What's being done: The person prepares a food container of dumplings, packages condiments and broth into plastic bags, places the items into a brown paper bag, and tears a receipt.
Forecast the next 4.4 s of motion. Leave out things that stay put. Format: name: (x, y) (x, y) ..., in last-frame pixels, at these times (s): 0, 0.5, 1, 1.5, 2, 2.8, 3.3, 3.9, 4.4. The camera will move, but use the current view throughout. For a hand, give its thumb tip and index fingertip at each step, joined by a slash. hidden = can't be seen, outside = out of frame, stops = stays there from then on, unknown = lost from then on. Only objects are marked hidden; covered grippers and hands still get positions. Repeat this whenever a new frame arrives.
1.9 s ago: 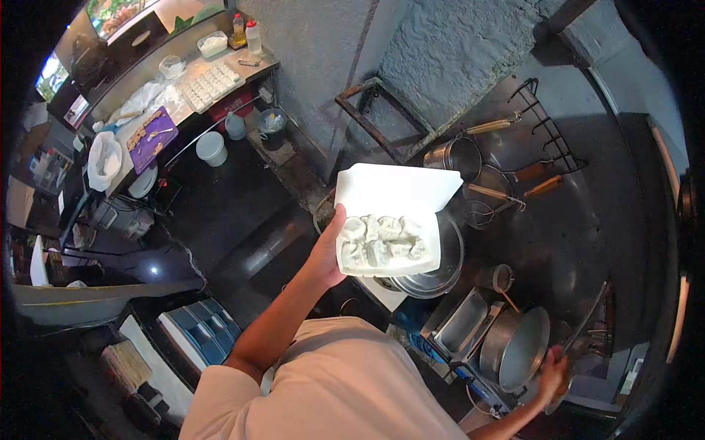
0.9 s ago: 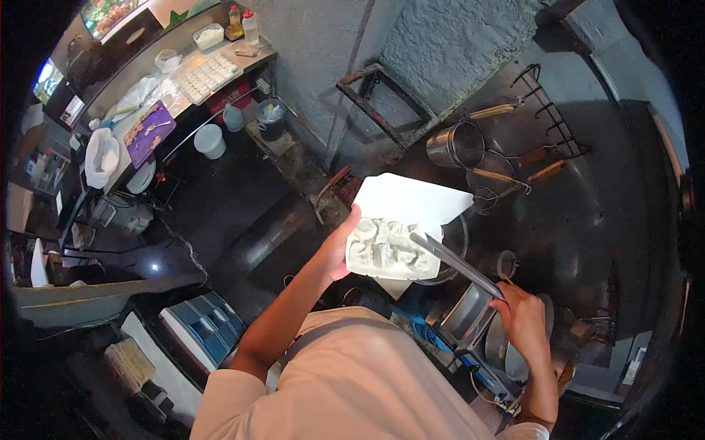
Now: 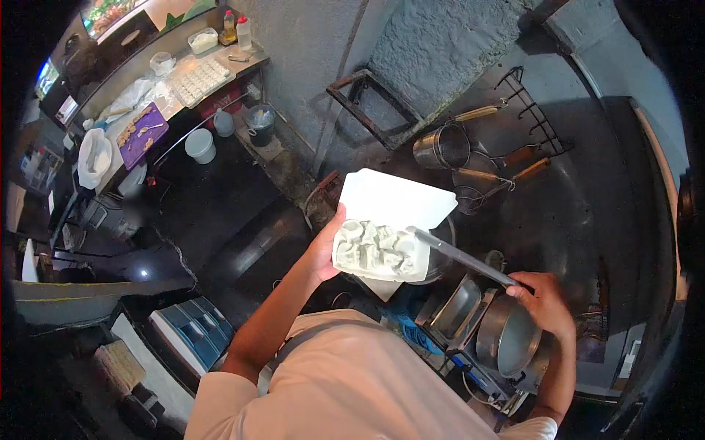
white takeout box of dumplings: (386, 235) (385, 239) (384, 230) (395, 232) (391, 230) (387, 219) (379, 220) (371, 218) (366, 222)
long metal tongs: (467, 260) (464, 263) (477, 246) (417, 246) (422, 244) (407, 248) (410, 250) (400, 244) (486, 240)
left hand: (341, 204)/(377, 213) (342, 207)/(378, 216) (341, 197)/(377, 204) (348, 197)/(385, 205) (344, 197)/(380, 205) (334, 195)/(372, 197) (326, 198)/(366, 200) (318, 198)/(357, 198) (316, 206)/(343, 204)
right hand: (509, 289)/(512, 280) (498, 287)/(501, 271) (523, 284)/(526, 262) (465, 276)/(468, 253) (463, 272)/(464, 259) (450, 287)/(456, 266) (451, 282)/(453, 268) (461, 279)/(458, 258) (523, 295)/(535, 272)

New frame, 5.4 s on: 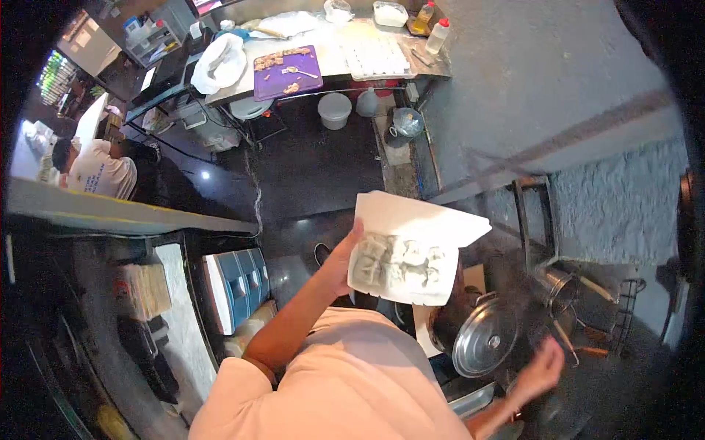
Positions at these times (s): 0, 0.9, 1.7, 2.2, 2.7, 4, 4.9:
white takeout box of dumplings: (405, 255) (230, 89) (165, 70) (157, 66) (158, 65) (157, 63) (151, 61)
left hand: (357, 220)/(392, 227) (196, 102)/(219, 93) (148, 79)/(150, 83) (143, 74)/(145, 78) (146, 75)/(147, 74) (145, 76)/(147, 73) (137, 67)/(145, 67)
right hand: (549, 350)/(550, 346) (255, 63)/(250, 73) (178, 52)/(179, 59) (167, 49)/(168, 47) (169, 48)/(168, 49) (166, 51)/(166, 49) (160, 43)/(163, 51)

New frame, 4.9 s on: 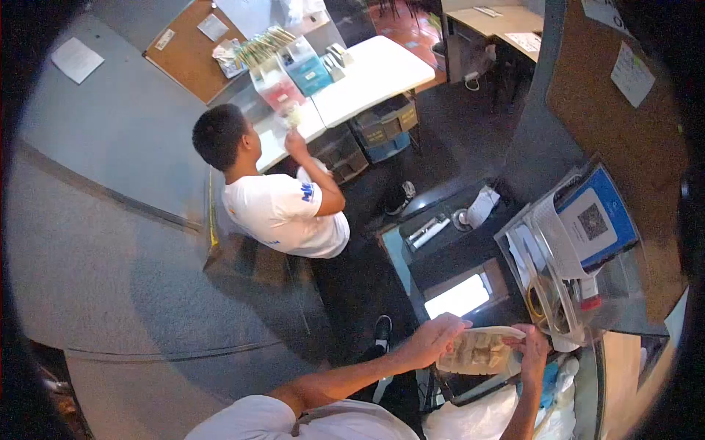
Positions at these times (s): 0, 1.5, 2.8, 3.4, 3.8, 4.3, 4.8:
white takeout box of dumplings: (478, 350) (481, 355) (481, 354) (477, 351) (476, 351) (484, 363) (454, 367)
left hand: (460, 325)/(467, 328) (468, 338)/(476, 326) (450, 367)/(460, 357) (447, 368)/(451, 363) (446, 369)/(450, 352) (454, 373)/(466, 360) (411, 384)/(423, 366)
right hand: (533, 327)/(516, 330) (515, 332)/(510, 337) (501, 374)/(508, 363) (495, 377)/(502, 374) (495, 371)/(500, 362) (494, 385)/(498, 369) (473, 392)/(483, 365)

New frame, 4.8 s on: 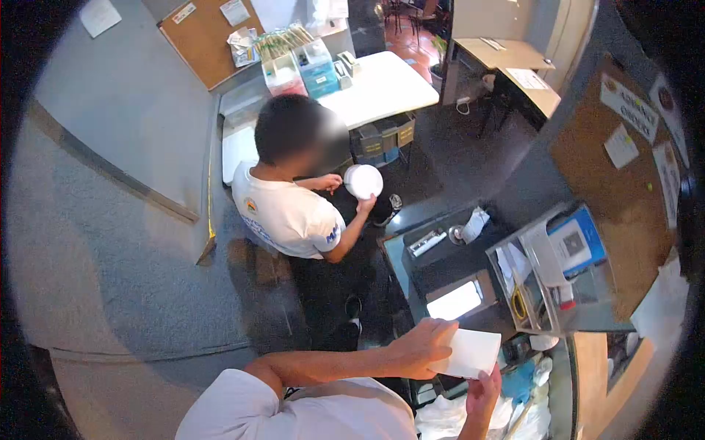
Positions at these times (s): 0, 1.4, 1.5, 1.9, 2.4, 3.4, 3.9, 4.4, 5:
white takeout box of dumplings: (467, 353) (369, 106) (368, 102) (366, 98) stops
left hand: (433, 370)/(444, 353) (354, 108)/(347, 104) (360, 103)/(352, 99) (372, 97)/(364, 95) stops
right hand: (484, 373)/(486, 352) (385, 100)/(383, 102) (381, 92)/(379, 95) (376, 86)/(378, 89) (354, 62)/(354, 66) (359, 65)/(360, 68) (360, 70)/(360, 72) (374, 85)/(375, 87) (374, 92)/(376, 89)

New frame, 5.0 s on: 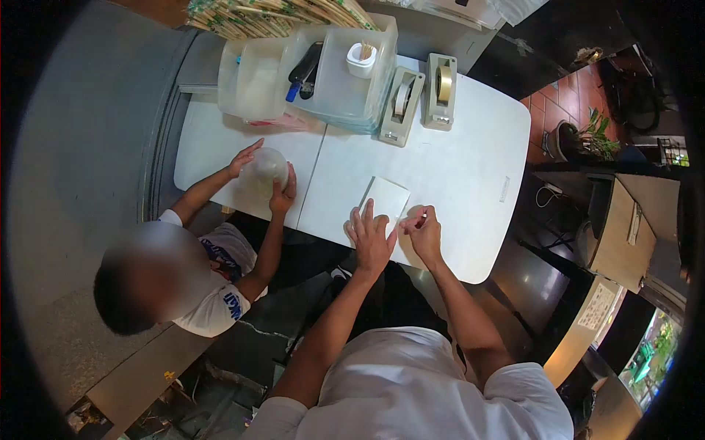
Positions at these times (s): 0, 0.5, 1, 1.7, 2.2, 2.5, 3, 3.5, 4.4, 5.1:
left hand: (394, 231)/(385, 219) (392, 231)/(390, 221) (393, 227)/(388, 215) (390, 236)/(387, 219) (299, 163)/(285, 139) (301, 158)/(277, 131) (296, 167)/(261, 139) (294, 206)/(253, 192) (366, 305)/(364, 302) (376, 312)/(375, 310)
right hand: (405, 221)/(415, 215) (397, 220)/(411, 217) (400, 217)/(410, 214) (399, 216)/(394, 196) (398, 227)/(385, 198) (403, 220)/(398, 189) (394, 220)/(391, 189) (304, 175)/(305, 144) (409, 261)/(403, 251) (380, 244)/(367, 236)

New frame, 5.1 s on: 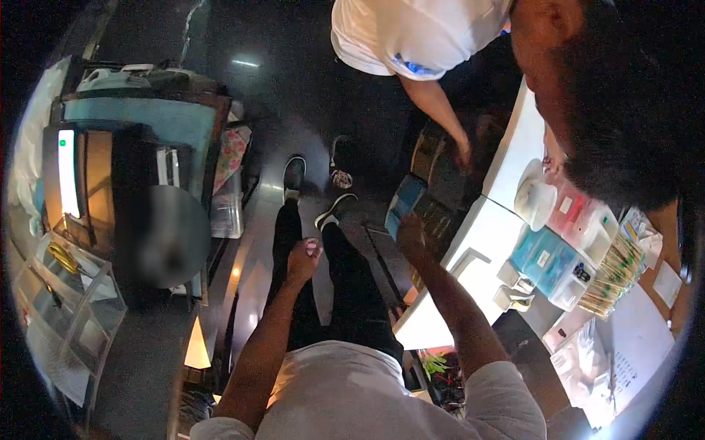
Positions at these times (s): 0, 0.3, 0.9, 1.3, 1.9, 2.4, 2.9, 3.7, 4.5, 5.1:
translucent rectangular bin lid: (609, 165) (609, 165) (609, 165) (609, 165) (609, 165) (609, 165) (609, 165) (614, 174) (619, 178) (620, 175)
left hand: (319, 248)/(314, 240) (320, 256)/(316, 248) (293, 252)/(289, 245) (315, 248)/(311, 237) (372, 203)/(367, 193) (316, 196)/(308, 192) (583, 238)/(577, 232) (620, 184)/(615, 183) (605, 140)/(603, 140) (588, 134)/(588, 131)
right hand: (400, 237)/(404, 219) (422, 200)/(422, 181) (440, 197)/(445, 183) (374, 206)/(376, 191) (465, 294)/(465, 297) (488, 270)/(485, 265) (545, 302)/(543, 297) (619, 194)/(628, 192) (625, 214)/(630, 204) (629, 211)/(629, 204)

